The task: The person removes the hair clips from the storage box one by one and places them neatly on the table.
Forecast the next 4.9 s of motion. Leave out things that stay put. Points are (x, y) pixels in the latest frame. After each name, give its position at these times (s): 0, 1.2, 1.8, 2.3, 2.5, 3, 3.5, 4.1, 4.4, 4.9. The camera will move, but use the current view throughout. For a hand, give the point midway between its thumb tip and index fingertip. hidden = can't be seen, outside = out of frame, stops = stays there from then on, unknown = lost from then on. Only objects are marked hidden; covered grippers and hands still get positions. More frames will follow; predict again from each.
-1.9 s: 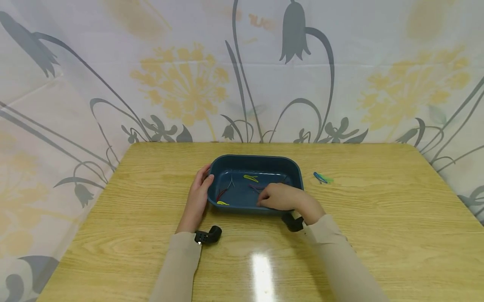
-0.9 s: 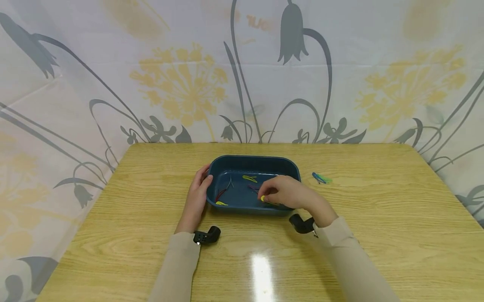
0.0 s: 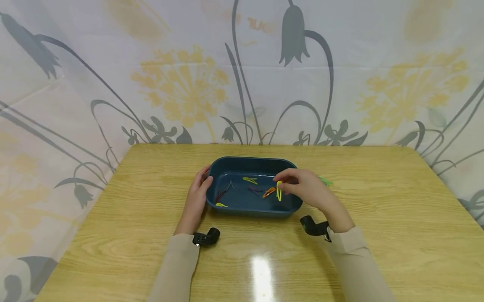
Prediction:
yellow hair clip: (279, 190) (295, 174) (307, 171) (314, 174) (317, 175) (325, 177) (329, 178) (333, 179) stops
right hand: (278, 184) (303, 173) (312, 170) (319, 172) (323, 172) (332, 173) (336, 175) (341, 175) stops

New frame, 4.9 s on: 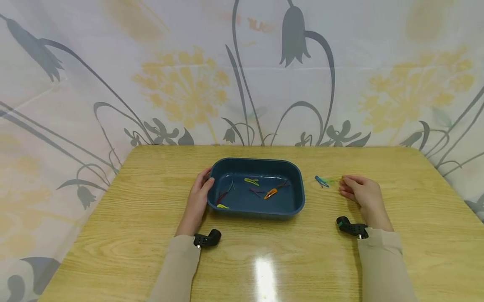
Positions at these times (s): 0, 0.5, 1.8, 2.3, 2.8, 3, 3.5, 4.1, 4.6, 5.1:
right hand: (345, 176) (345, 177) (343, 175) (334, 170) (320, 166) (316, 166) (300, 168) (278, 174) (263, 178) (243, 189)

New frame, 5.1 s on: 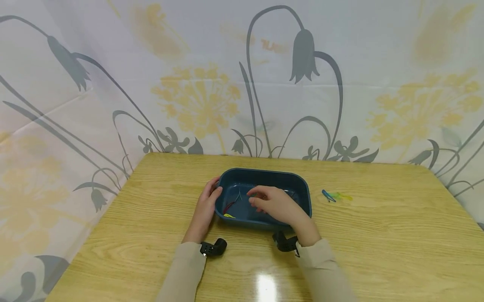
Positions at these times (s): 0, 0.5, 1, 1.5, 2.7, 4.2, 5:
yellow hair clip: (228, 216) (228, 216) (228, 216) hidden hidden (227, 202) (248, 193)
right hand: (250, 198) (238, 208) (228, 212) (227, 214) (228, 214) (228, 202) (247, 195)

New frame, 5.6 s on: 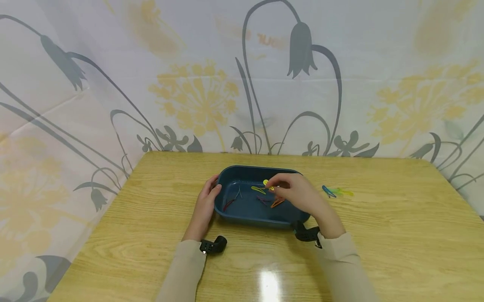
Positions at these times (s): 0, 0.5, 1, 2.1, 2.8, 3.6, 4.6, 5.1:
yellow hair clip: (268, 185) (282, 181) (295, 177) (319, 181) (320, 189) (320, 194) (320, 194) hidden
right hand: (271, 188) (281, 184) (299, 177) (322, 179) (321, 189) (320, 193) (318, 188) (314, 180)

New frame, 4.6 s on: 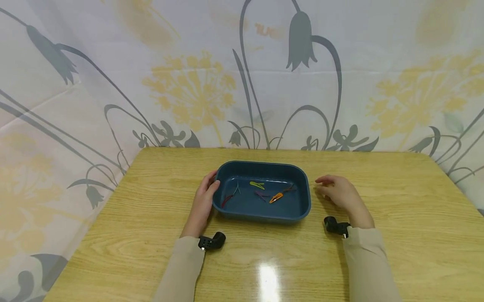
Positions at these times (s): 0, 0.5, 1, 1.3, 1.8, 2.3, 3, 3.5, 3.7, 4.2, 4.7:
right hand: (317, 183) (313, 176) (309, 171) (304, 169) (294, 171) (285, 182) (279, 188) (273, 187) (272, 189) (275, 192) (275, 196)

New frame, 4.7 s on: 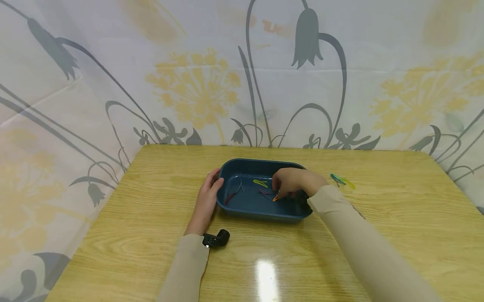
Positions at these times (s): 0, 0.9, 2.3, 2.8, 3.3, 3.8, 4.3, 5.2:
orange hair clip: (278, 197) (273, 194) (272, 181) (277, 176) (286, 173) (298, 176) (307, 174) (325, 176)
right hand: (278, 194) (280, 195) (275, 180) (279, 175) (287, 173) (299, 176) (311, 174) (330, 175)

